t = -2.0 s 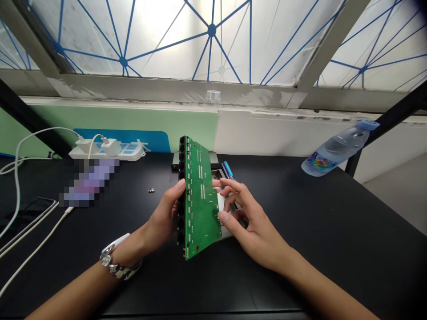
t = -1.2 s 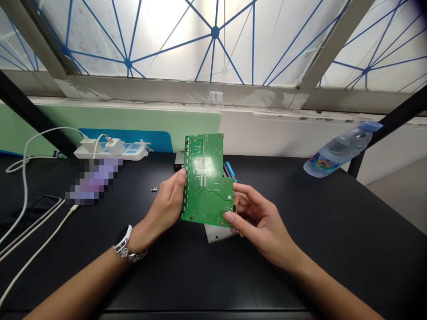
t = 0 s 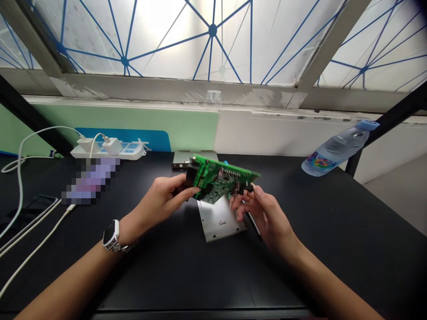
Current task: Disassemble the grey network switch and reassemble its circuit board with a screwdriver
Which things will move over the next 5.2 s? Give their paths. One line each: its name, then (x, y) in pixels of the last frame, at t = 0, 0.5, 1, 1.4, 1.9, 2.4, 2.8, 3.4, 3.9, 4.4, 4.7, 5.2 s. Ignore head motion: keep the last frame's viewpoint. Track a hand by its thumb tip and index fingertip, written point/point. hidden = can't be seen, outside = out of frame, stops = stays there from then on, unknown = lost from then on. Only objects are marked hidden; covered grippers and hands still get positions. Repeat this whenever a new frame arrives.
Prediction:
green circuit board: (220, 179) (215, 190) (215, 190) (213, 205) (212, 200) (220, 208) (220, 201) (215, 192) (200, 203) (191, 204) (195, 204) (192, 203)
left hand: (197, 190)/(190, 196) (202, 182)/(189, 202) (205, 187)/(194, 201) (182, 199)/(202, 181) (195, 190)/(198, 155) (209, 202)/(200, 171) (205, 191)/(201, 174) (205, 187)/(212, 182) (199, 189)/(215, 179) (187, 184)/(216, 178) (191, 182)/(215, 176) (186, 179)/(213, 177)
right hand: (253, 187)/(237, 205) (226, 201)/(227, 200) (229, 195)/(230, 205) (242, 192)/(229, 185) (230, 205)/(223, 182) (226, 202)/(213, 183) (231, 199)/(228, 172) (238, 225)/(232, 168) (230, 262)/(221, 182) (225, 235)/(218, 194) (222, 235)/(215, 198) (224, 211)/(221, 194)

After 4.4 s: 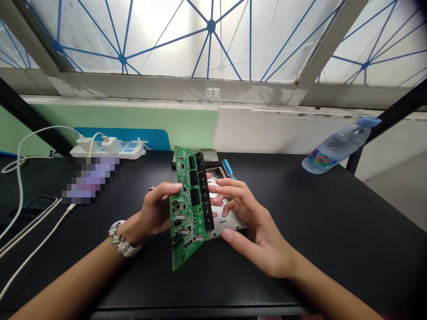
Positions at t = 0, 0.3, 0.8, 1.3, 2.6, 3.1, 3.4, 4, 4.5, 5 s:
green circuit board: (190, 203) (194, 203) (191, 202) (192, 201) (211, 184) (211, 177) (214, 184) (219, 174) (206, 186) (212, 183)
left hand: (186, 183)/(215, 176) (190, 181)/(215, 174) (184, 178)/(213, 175) (185, 174)/(209, 176) (194, 187)/(195, 166) (192, 176)/(186, 184) (198, 177)/(188, 194) (196, 176)/(192, 178) (196, 187)/(212, 165) (207, 192)/(193, 151)
right hand: (225, 233)/(217, 192) (221, 233)/(214, 197) (223, 210)/(221, 193) (225, 201)/(221, 202) (229, 186)/(227, 175) (240, 189)/(232, 184) (223, 208)/(215, 180) (223, 204)/(231, 214) (231, 206)/(210, 177) (216, 218)/(223, 165)

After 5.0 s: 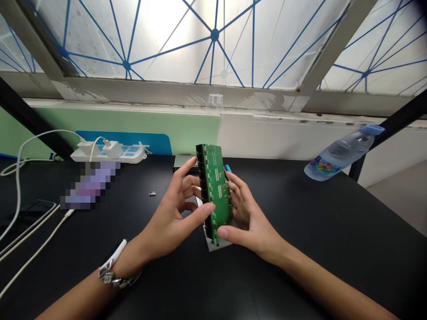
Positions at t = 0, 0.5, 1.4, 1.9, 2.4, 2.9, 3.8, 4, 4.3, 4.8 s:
green circuit board: (215, 191) (207, 197) (209, 192) (221, 207) (216, 203) (218, 213) (222, 214) (222, 213) (217, 212) (218, 212)
grey metal switch tray: (218, 243) (218, 243) (218, 243) (218, 243) (218, 243) (218, 243) (221, 215) stops
left hand: (209, 201)/(196, 158) (202, 187)/(202, 171) (185, 185)/(196, 162) (200, 187)/(198, 182) (207, 191)/(197, 193) (208, 202)/(195, 180) (193, 190)/(195, 189) (190, 189)/(193, 188) (182, 183)/(183, 185) (189, 187)/(189, 188)
right hand: (218, 229)/(225, 172) (222, 245)/(226, 181) (218, 227)/(219, 178) (222, 204)/(212, 188) (226, 196)/(222, 178) (229, 200)/(225, 193) (237, 204)/(223, 190) (239, 203)/(224, 189) (238, 213)/(220, 190) (238, 213)/(222, 192)

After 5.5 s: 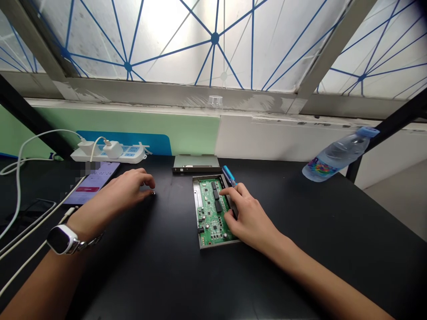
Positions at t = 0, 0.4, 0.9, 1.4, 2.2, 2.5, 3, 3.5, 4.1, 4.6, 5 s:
blue-handled screwdriver: (230, 176) (230, 176) (239, 191) (256, 175) (263, 178) (263, 180) (269, 186) (250, 130) (234, 137) (227, 141) (227, 139)
small screw: hidden hidden hidden (202, 188) (200, 184) (200, 185) (200, 186) (220, 173) (218, 179) stops
left hand: (153, 191)/(153, 191) (153, 193)/(154, 195) (186, 189)/(185, 193) (200, 187)/(200, 189) (197, 185)/(199, 186) (197, 186)/(199, 187) (197, 186)/(199, 187) (199, 186)/(198, 190) (203, 198)/(204, 200) (210, 225)/(209, 222) (209, 236)/(210, 222)
right hand: (232, 212)/(220, 199) (240, 192)/(243, 188) (242, 198)/(247, 201) (247, 179)/(248, 183) (247, 181)/(244, 182) (247, 182)/(243, 182) (246, 187)/(237, 185) (233, 146)/(234, 156) (224, 153)/(227, 161) (217, 158)/(224, 166) (215, 155)/(217, 159)

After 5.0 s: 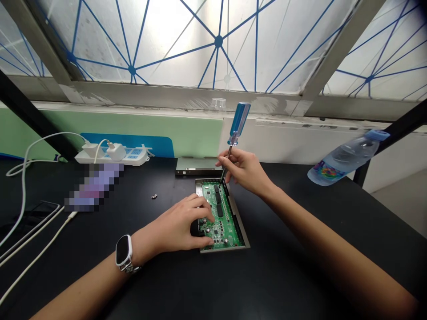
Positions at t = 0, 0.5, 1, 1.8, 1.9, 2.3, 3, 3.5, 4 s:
left hand: (213, 242)/(213, 227) (214, 243)/(213, 228) (214, 220)/(213, 206) (229, 176)/(220, 180) (228, 177)/(222, 180) (224, 178)/(227, 178) (209, 180)/(216, 181) (225, 175)/(219, 178) (222, 176)/(225, 178)

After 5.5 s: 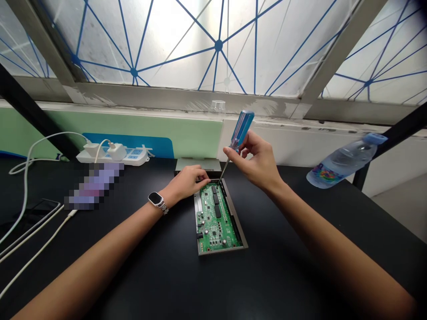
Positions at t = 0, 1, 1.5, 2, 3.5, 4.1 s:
blue-handled screwdriver: (234, 148) (228, 147) (235, 145) (243, 145) (239, 157) (241, 156)
left hand: (209, 181)/(207, 184) (209, 180)/(207, 184) (192, 176)/(191, 178) (156, 195)/(154, 194) (188, 182)/(188, 184) (189, 183)/(189, 185)
right hand: (224, 150)/(238, 154) (221, 151)/(233, 156) (227, 146)/(236, 150) (238, 144)/(237, 149) (226, 157)/(237, 159) (228, 156)/(239, 156)

